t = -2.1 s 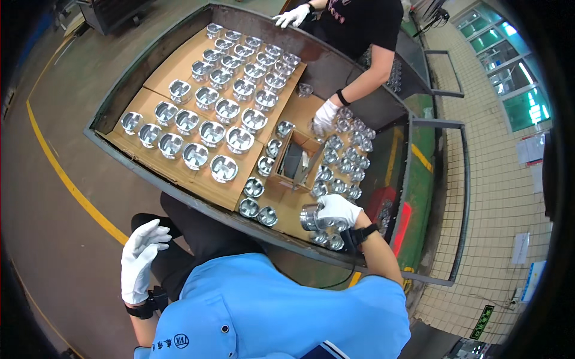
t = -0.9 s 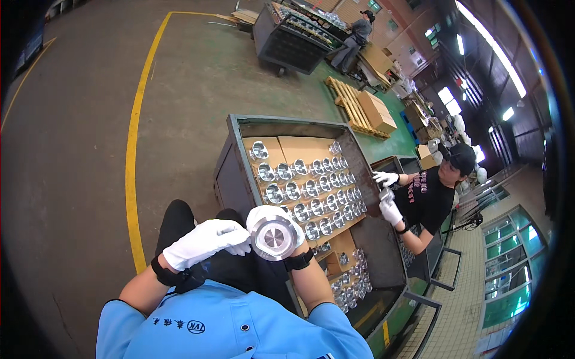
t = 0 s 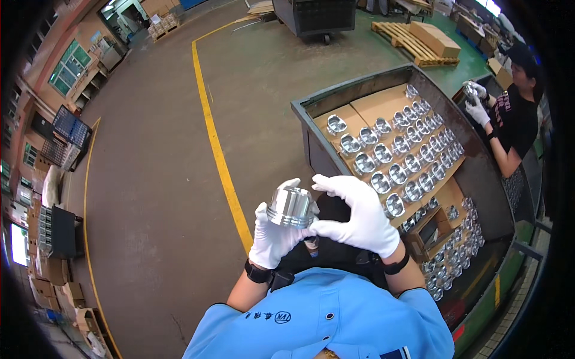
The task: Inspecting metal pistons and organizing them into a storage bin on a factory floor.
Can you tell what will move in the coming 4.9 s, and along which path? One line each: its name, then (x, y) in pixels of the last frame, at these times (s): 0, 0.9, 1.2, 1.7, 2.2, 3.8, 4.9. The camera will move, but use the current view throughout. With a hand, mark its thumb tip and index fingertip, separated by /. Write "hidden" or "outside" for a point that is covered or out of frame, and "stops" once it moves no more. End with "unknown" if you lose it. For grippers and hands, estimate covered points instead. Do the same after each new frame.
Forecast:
silver metal piston: (292, 207) (294, 219) (295, 219) (294, 216) (305, 209) (303, 188) (318, 186)
left hand: (255, 202)/(295, 180) (294, 249)/(272, 185) (319, 248)/(275, 197) (321, 233)/(286, 190) (274, 206)/(295, 178) (281, 177)/(316, 168) (297, 172)/(332, 167)
right hand: (316, 224)/(320, 180) (313, 221)/(306, 197) (330, 210)/(317, 181) (324, 219)/(313, 193) (326, 213)/(312, 197) (413, 241)/(419, 237) (451, 219)/(445, 220)

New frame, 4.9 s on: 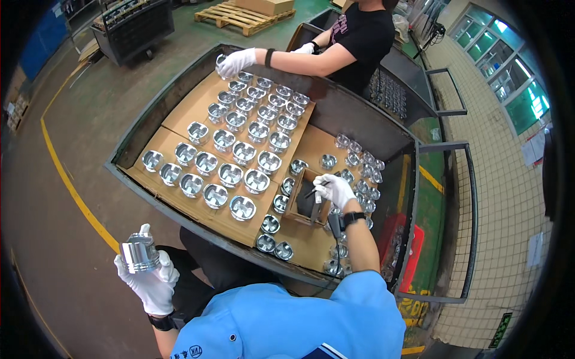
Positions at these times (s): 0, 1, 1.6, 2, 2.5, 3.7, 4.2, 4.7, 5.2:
silver metal piston: (139, 254) (103, 262) (98, 291) (105, 290) (90, 279) (143, 243) (243, 225) (412, 219) hidden
black marker pen: (316, 189) (162, 294) (144, 307) (145, 324) (162, 303) hidden hidden hidden hidden
left hand: (114, 256)/(142, 227) (93, 272)/(103, 248) (87, 309)/(81, 270) (91, 306)/(90, 268) (84, 294)/(94, 272) (122, 245)/(142, 224) (216, 201)/(248, 209) (231, 238)/(228, 226) (230, 247)/(227, 242)
right hand: (323, 173)/(318, 178) (173, 308)/(179, 303) (142, 310)/(122, 290) (142, 319)/(121, 317) (157, 301)/(146, 301) (307, 208)/(305, 196) (241, 250)/(245, 214) (412, 219)/(409, 218) (353, 193)/(359, 181)

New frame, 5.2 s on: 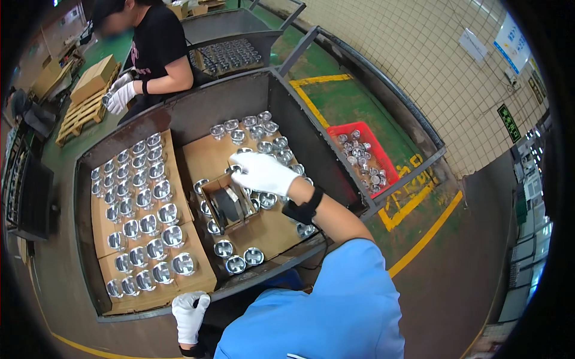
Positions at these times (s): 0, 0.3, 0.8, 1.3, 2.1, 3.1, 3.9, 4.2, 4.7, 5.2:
silver metal piston: (253, 257) (253, 257) (258, 256) (251, 243) (172, 353) (167, 339) outside outside outside outside
left hand: (207, 300)/(203, 298) (212, 300)/(205, 298) (217, 300)/(206, 297) (214, 297)/(202, 288) outside (182, 354)/(151, 344) outside/(162, 357) outside outside outside
right hand: (236, 176)/(235, 160) (232, 239)/(237, 233) (258, 254)/(260, 250) (255, 243)/(258, 234) (182, 345)/(173, 351) (173, 342)/(159, 336) outside/(139, 355) outside outside outside

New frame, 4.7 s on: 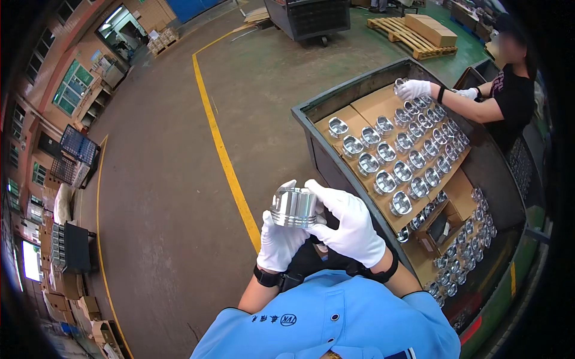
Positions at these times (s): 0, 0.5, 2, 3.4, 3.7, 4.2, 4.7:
left hand: (262, 212)/(294, 182) (284, 220)/(286, 183) (321, 242)/(273, 198) (274, 207)/(301, 178) (269, 210)/(290, 178) (286, 221)/(284, 177) (304, 234)/(270, 180)
right hand: (307, 225)/(312, 184) (305, 226)/(310, 178) (322, 219)/(315, 185) (339, 202)/(324, 181) (333, 213)/(319, 182) (317, 223)/(316, 179) (316, 224)/(314, 183)

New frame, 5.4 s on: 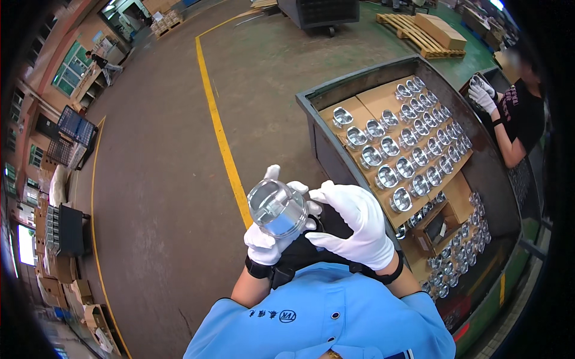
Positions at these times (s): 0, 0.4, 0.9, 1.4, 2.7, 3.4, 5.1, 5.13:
silver metal piston: (278, 208) (297, 202) (313, 209) (346, 192) (359, 109) stops
silver metal piston: hidden hidden hidden hidden hidden (385, 243) (372, 196) (370, 195)
left hand: (269, 244)/(274, 169) (314, 232)/(283, 177) (326, 225)/(303, 191) (349, 215)/(342, 175) (371, 186)/(367, 177) (354, 179)/(353, 174) (348, 210)/(350, 177) (347, 211)/(349, 177)
right hand: (311, 236)/(318, 188) (318, 225)/(329, 176) (350, 211)/(352, 201) (367, 208)/(360, 195) (370, 119)/(371, 110) (403, 270)/(404, 267) (381, 198)/(371, 184) (379, 199)/(369, 184)

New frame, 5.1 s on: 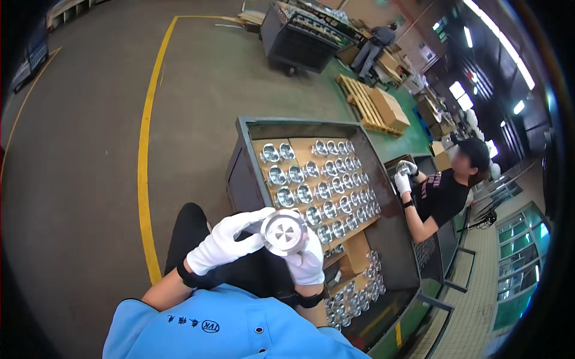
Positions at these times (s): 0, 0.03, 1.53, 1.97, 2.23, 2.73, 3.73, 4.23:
silver metal piston: (284, 232) (283, 232) (242, 214) (240, 214) (239, 212) (240, 214) (240, 218) (243, 221)
left hand: (263, 241)/(271, 212) (262, 241)/(269, 211) (228, 223)/(236, 180) (217, 213)/(240, 183) (223, 215)/(236, 181) (244, 234)/(224, 178) (255, 248)/(229, 177) (254, 246)/(240, 188)
right hand: (294, 237)/(286, 222) (291, 236)/(284, 222) (251, 235)/(276, 196) (249, 235)/(277, 197) (250, 233)/(276, 195) (255, 231)/(271, 195) (275, 231)/(282, 205) (274, 231)/(275, 208)

